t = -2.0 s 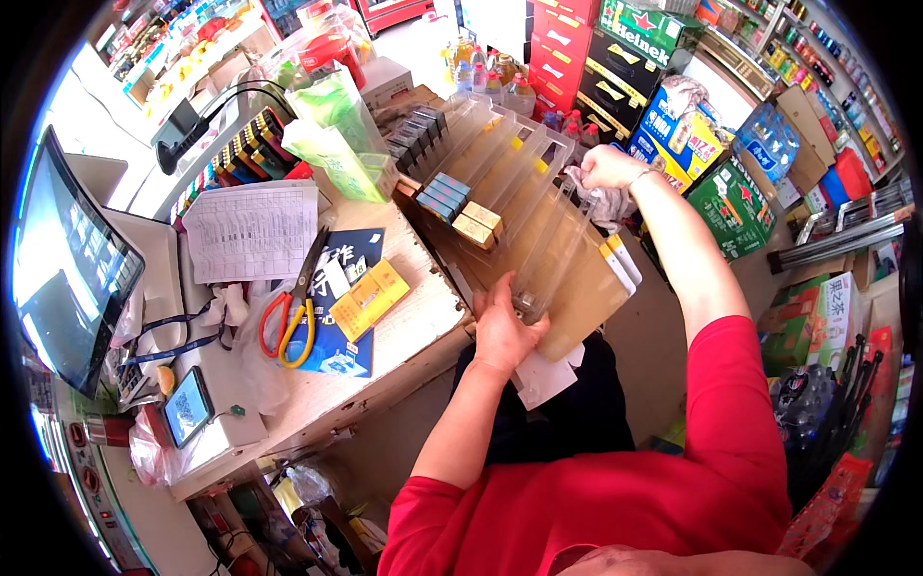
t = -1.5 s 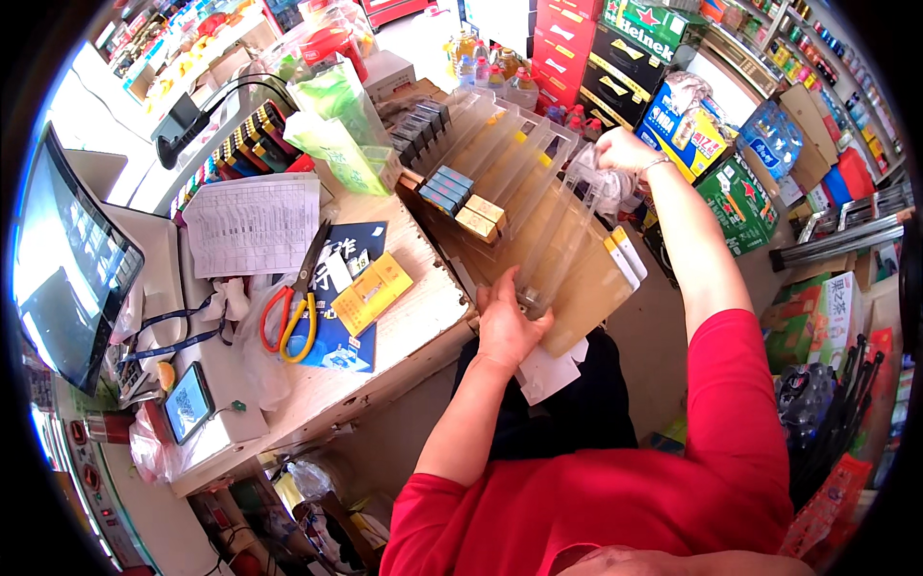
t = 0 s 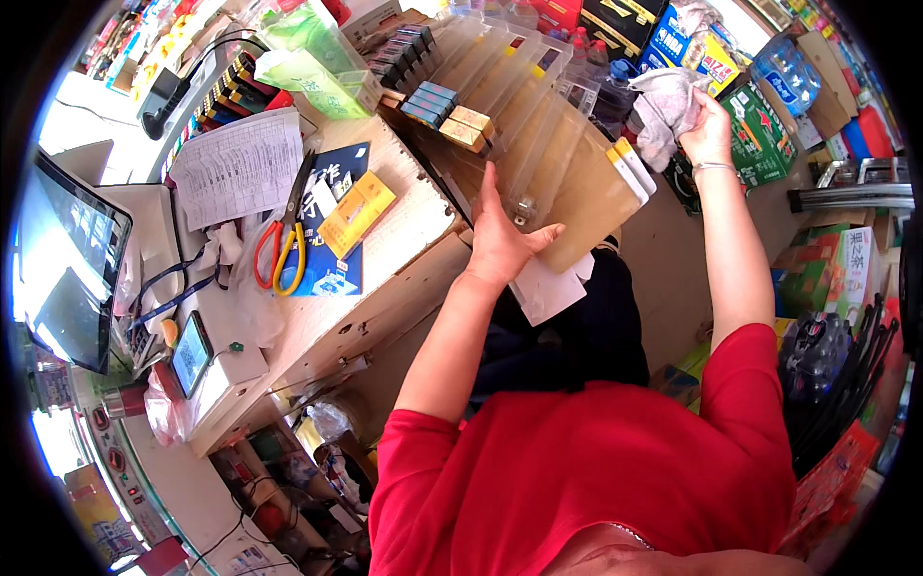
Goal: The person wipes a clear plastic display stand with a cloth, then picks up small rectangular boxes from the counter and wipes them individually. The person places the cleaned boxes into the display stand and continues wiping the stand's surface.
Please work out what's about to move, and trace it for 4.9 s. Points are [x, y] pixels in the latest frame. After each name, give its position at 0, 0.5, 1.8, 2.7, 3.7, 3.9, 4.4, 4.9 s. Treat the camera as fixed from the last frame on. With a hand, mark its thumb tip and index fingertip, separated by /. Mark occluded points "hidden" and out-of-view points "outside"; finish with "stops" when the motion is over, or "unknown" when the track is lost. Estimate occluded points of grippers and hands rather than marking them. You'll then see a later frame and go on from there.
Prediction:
grey cleaning cloth: [662, 109] [561, 140] [546, 189] [554, 176] [633, 153] [586, 150] [569, 147] [585, 167]
left hand: [553, 226]/[502, 169] [541, 249]/[521, 189] [547, 237]/[513, 213] [544, 239]/[511, 224] [530, 207]/[539, 179] [524, 191]/[531, 189] [533, 175]/[537, 164] [535, 172]/[538, 164]
right hand: [696, 86]/[686, 77] [564, 163]/[554, 155] [560, 182]/[538, 194] [567, 193]/[557, 208] [651, 130]/[640, 115] [568, 135]/[590, 118] [558, 156]/[571, 130] [584, 177]/[588, 153]

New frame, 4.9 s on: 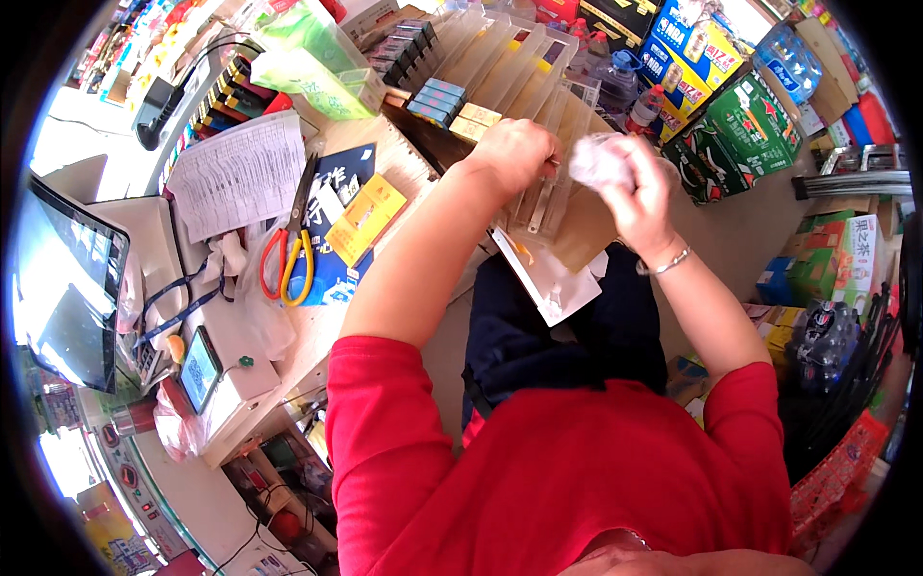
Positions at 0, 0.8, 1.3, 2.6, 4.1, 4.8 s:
grey cleaning cloth: [600, 164] [614, 190] [590, 185] [557, 147] stops
yellow cigarette box: [365, 219] [365, 219] [365, 219] [365, 219] [517, 218] [511, 210]
clear plastic display tray: [561, 161] [564, 138] [562, 154] stops
left hand: [546, 170]/[549, 161] [548, 162]/[555, 159] [544, 165]/[549, 159] [411, 180]/[402, 157] [535, 238]/[472, 193] [540, 227]/[481, 192]
right hand: [600, 175]/[603, 149] [548, 226]/[539, 223] [617, 166]/[597, 148] [553, 160]/[551, 155] [557, 160]/[553, 144] [560, 163]/[556, 143]

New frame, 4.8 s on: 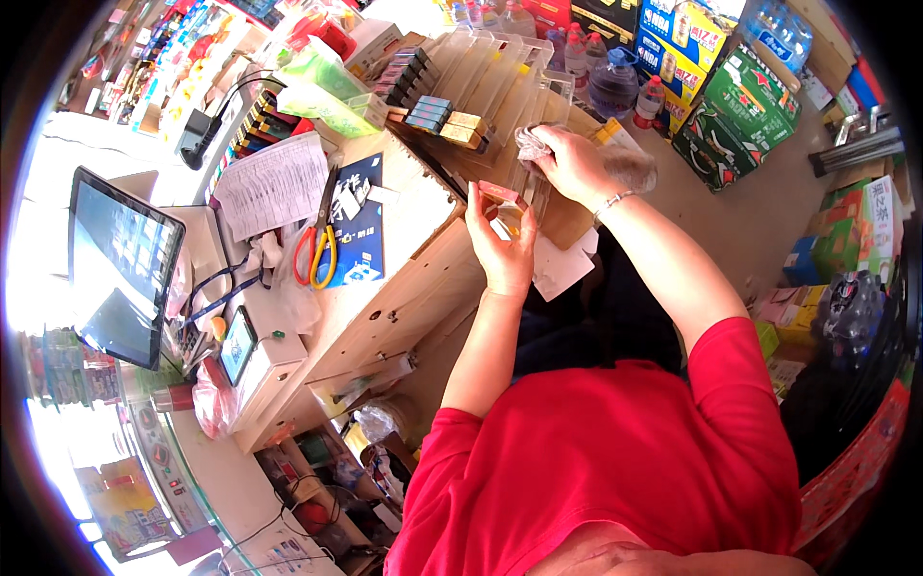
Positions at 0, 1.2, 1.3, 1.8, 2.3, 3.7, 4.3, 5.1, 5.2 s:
grey cleaning cloth: [535, 145] [577, 142] [572, 144] [653, 152] [716, 181] outside outside hidden outside
yellow cigarette box: [499, 199] [510, 211] [510, 210] [517, 198] [514, 191] [590, 31] outside [221, 128] [168, 156]
clear plastic display tray: [544, 137] [545, 147] [542, 147] [548, 143] [546, 137] outside outside outside outside
left hand: [528, 212]/[470, 185] [549, 219]/[486, 192] [550, 220]/[487, 192] [554, 214]/[496, 176] [550, 214]/[505, 179] [690, 83]/[608, 46] outside [446, 104]/[314, 92] [394, 97]/[278, 97]
right hand: [539, 154]/[533, 137] [584, 118]/[575, 109] [576, 121]/[567, 112] [690, 121]/[675, 105] [750, 152]/[736, 135] outside outside unknown

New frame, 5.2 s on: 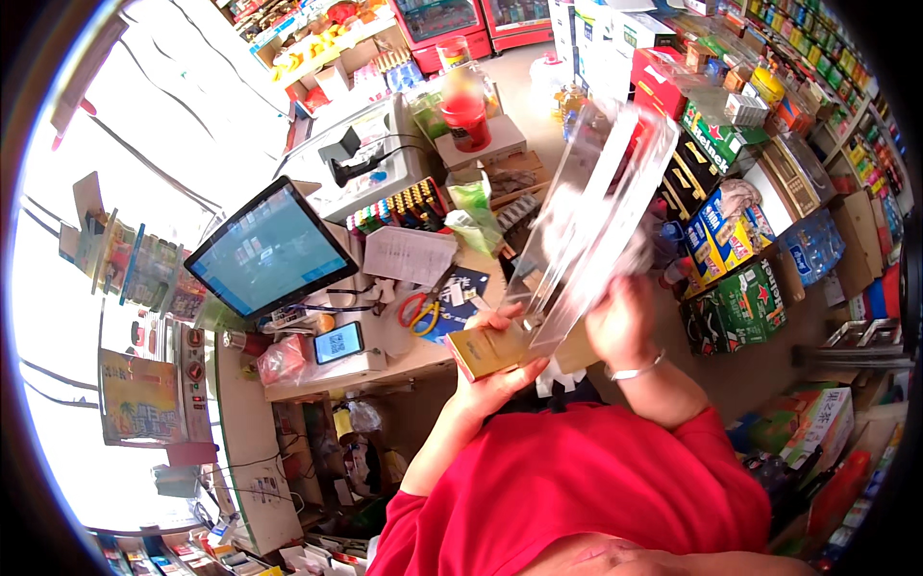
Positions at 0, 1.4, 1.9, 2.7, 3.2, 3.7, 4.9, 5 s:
grey cleaning cloth: [594, 242] [429, 364] [390, 349] [278, 293] [261, 405] [278, 408] [265, 425] [265, 426]
yellow cigarette box: [483, 351] [389, 422] [374, 425] [282, 429] [251, 490] [245, 575] [211, 569] [206, 566]
clear plastic display tray: [588, 238] [329, 321] [338, 292] [296, 342] [201, 421] [209, 548] [219, 562] [213, 559]
left hand: [545, 365]/[507, 325] [413, 408]/[409, 376] [420, 399]/[383, 393] [316, 438]/[286, 417] [260, 466]/[243, 475] [241, 551]/[244, 569] [214, 559]/outside [210, 556]/[218, 574]
right hand: [629, 265]/[611, 231] [439, 395]/[415, 372] [398, 387]/[379, 352] [303, 301]/[275, 283] [254, 383]/[250, 381] [274, 396]/[269, 397] [260, 417]/[258, 415] [260, 418]/[259, 417]

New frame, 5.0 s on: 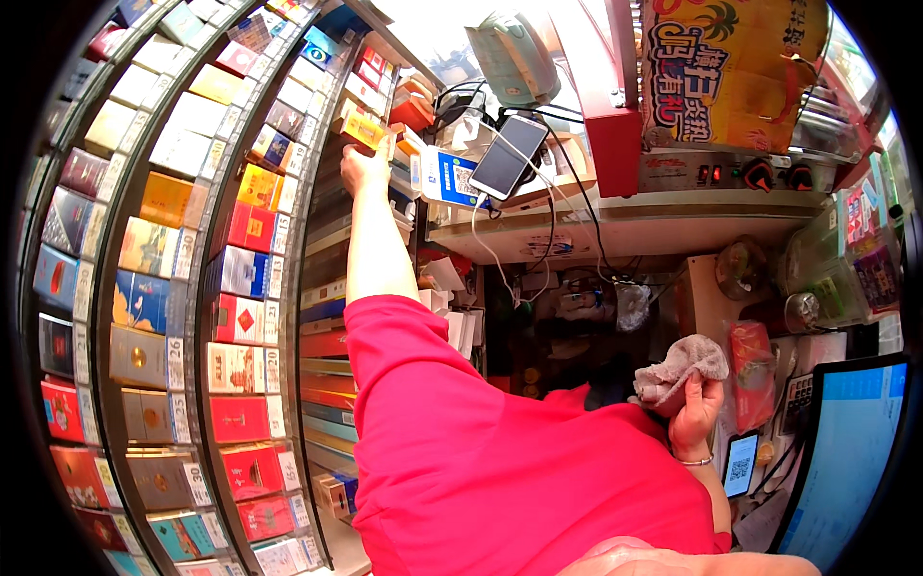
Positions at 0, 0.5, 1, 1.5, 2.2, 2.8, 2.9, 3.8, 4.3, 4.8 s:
grey cleaning cloth: [681, 370] [660, 359] [654, 355] [635, 341] [647, 362] [698, 463] [698, 493] [676, 510] [486, 436] [363, 430]
yellow cigarette box: [363, 130] [367, 148] [346, 142] stops
clear plastic display tray: [385, 141] [390, 160] [366, 152] stops
clear display tray with two gold boxes: [335, 494] [335, 494] [335, 494] [335, 494] [335, 494] [335, 494] [335, 494] [335, 494] [335, 494] [348, 480]
left hand: [389, 139]/[358, 151] [385, 159]/[358, 167] [368, 154]/[345, 158] [372, 161]/[343, 160] [371, 137]/[361, 149] [720, 363]/[737, 350] [713, 415]/[731, 406] [640, 485]/[645, 468] [573, 387]/[551, 359] [572, 397]/[562, 379]
right hand: [695, 374]/[694, 353] [673, 360]/[673, 340] [666, 356]/[666, 337] [643, 342]/[641, 324] [654, 364]/[654, 346] [705, 462]/[705, 448] [705, 495]/[707, 481] [699, 514]/[704, 494] [487, 466]/[481, 410] [386, 495]/[385, 449]

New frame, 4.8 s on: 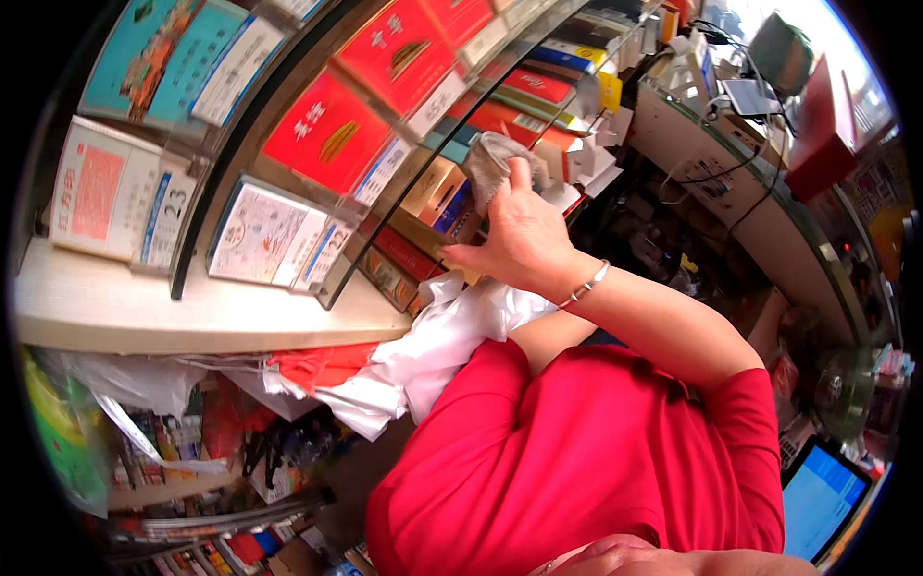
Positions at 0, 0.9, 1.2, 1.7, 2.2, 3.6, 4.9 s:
grey cleaning cloth: [500, 163] [770, 315] [700, 390] [619, 468] [512, 560] [476, 523] [482, 557]
clear display tray with two gold boxes: [444, 202] [734, 222] [751, 334] [700, 444] outside [492, 547] [510, 561]
left hand: [629, 307]/[628, 287] [651, 322]/[651, 316] [647, 340]/[648, 333] [614, 365]/[618, 357] [571, 414]/[580, 408] [492, 521]/[506, 531] [507, 367]/[521, 374]
right hand: [456, 257]/[498, 204] [710, 314]/[760, 300] [700, 404]/[730, 407] [619, 502]/[648, 509] [494, 574]/[504, 575] [499, 526]/[483, 526] [479, 552]/[487, 558]

